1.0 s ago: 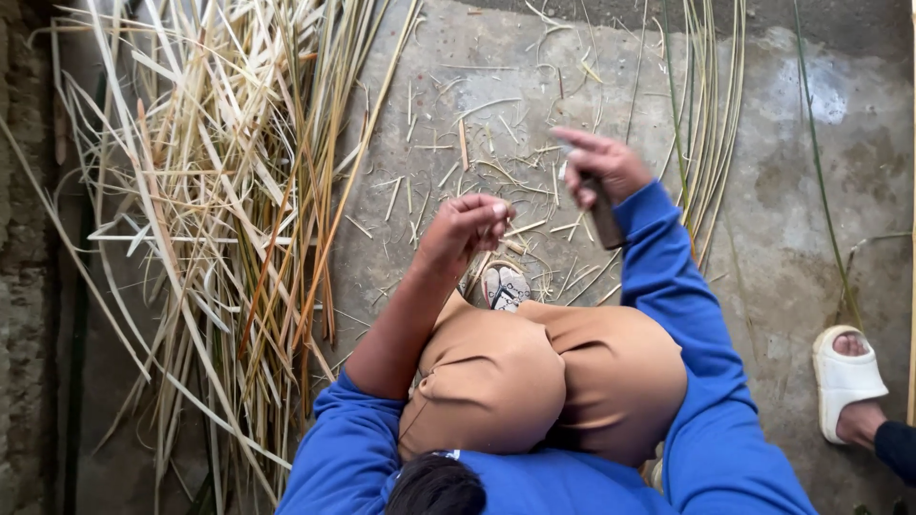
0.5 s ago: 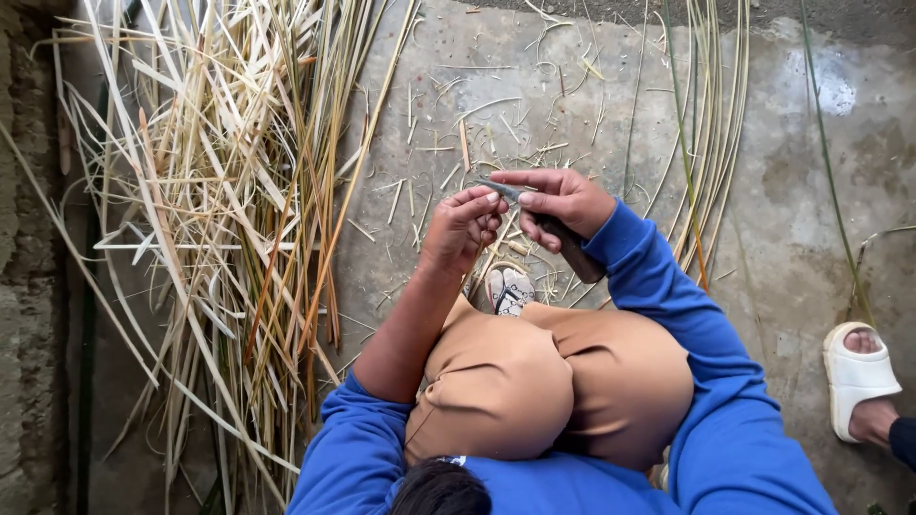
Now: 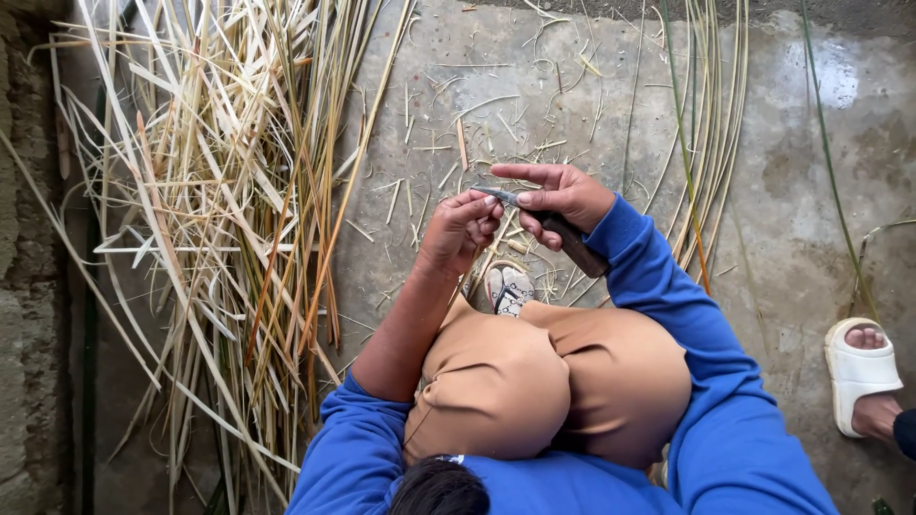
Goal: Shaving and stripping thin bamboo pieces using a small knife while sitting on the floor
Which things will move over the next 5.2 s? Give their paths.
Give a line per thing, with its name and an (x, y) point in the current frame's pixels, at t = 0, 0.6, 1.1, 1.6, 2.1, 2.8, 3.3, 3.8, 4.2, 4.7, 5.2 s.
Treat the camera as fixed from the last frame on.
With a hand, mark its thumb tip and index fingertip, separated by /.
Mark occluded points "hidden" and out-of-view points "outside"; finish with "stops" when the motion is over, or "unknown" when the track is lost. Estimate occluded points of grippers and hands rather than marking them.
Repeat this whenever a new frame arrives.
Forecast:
small knife with dark wooden handle: (552, 225) (574, 221) (558, 228) (580, 229) (559, 227) (576, 228) (558, 228) (561, 225) (555, 228) (552, 229) (548, 231)
thin green bamboo strip: (494, 205) (500, 200) (499, 202) (503, 199) (500, 203) (506, 220) (503, 203) (502, 195) stops
left hand: (489, 198)/(489, 196) (492, 199)/(497, 192) (495, 196)/(500, 190) (496, 198)/(498, 194) (491, 198)/(495, 197) (498, 215)/(507, 213) (498, 195)/(493, 183) (495, 202)/(497, 199) (495, 197)/(499, 198) (498, 198)/(497, 205) (490, 200)/(493, 204)
right hand: (527, 198)/(501, 165) (548, 188)/(523, 154) (532, 202)/(509, 165) (561, 176)/(548, 138) (533, 204)/(508, 167) (549, 189)/(524, 153) (537, 203)/(515, 181) (539, 190)/(523, 171) (528, 200)/(509, 178) (525, 197)/(511, 180) (519, 200)/(506, 183)

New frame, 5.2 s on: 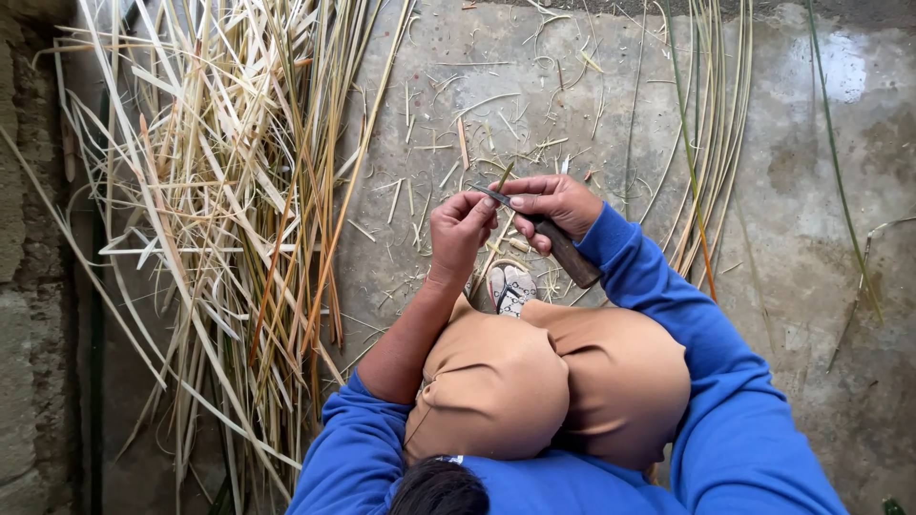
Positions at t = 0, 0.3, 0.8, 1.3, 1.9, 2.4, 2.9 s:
small knife with dark wooden handle: (547, 230) (550, 230) (548, 231) (551, 230) (564, 230) (563, 245) (561, 258)
thin green bamboo strip: (494, 196) (494, 196) (495, 200) (495, 197) (475, 198) (448, 256) (459, 253)
left hand: (488, 199)/(492, 204) (495, 199)/(495, 205) (497, 200)/(495, 206) (485, 199)/(492, 202) (480, 194)/(477, 188) (468, 193)/(471, 175) (476, 190)/(482, 173)
right hand: (517, 200)/(504, 183) (520, 200)/(507, 183) (520, 199)/(510, 184) (521, 200)/(506, 182) (541, 207)/(525, 184) (543, 239)/(539, 218) (514, 183)/(506, 171)

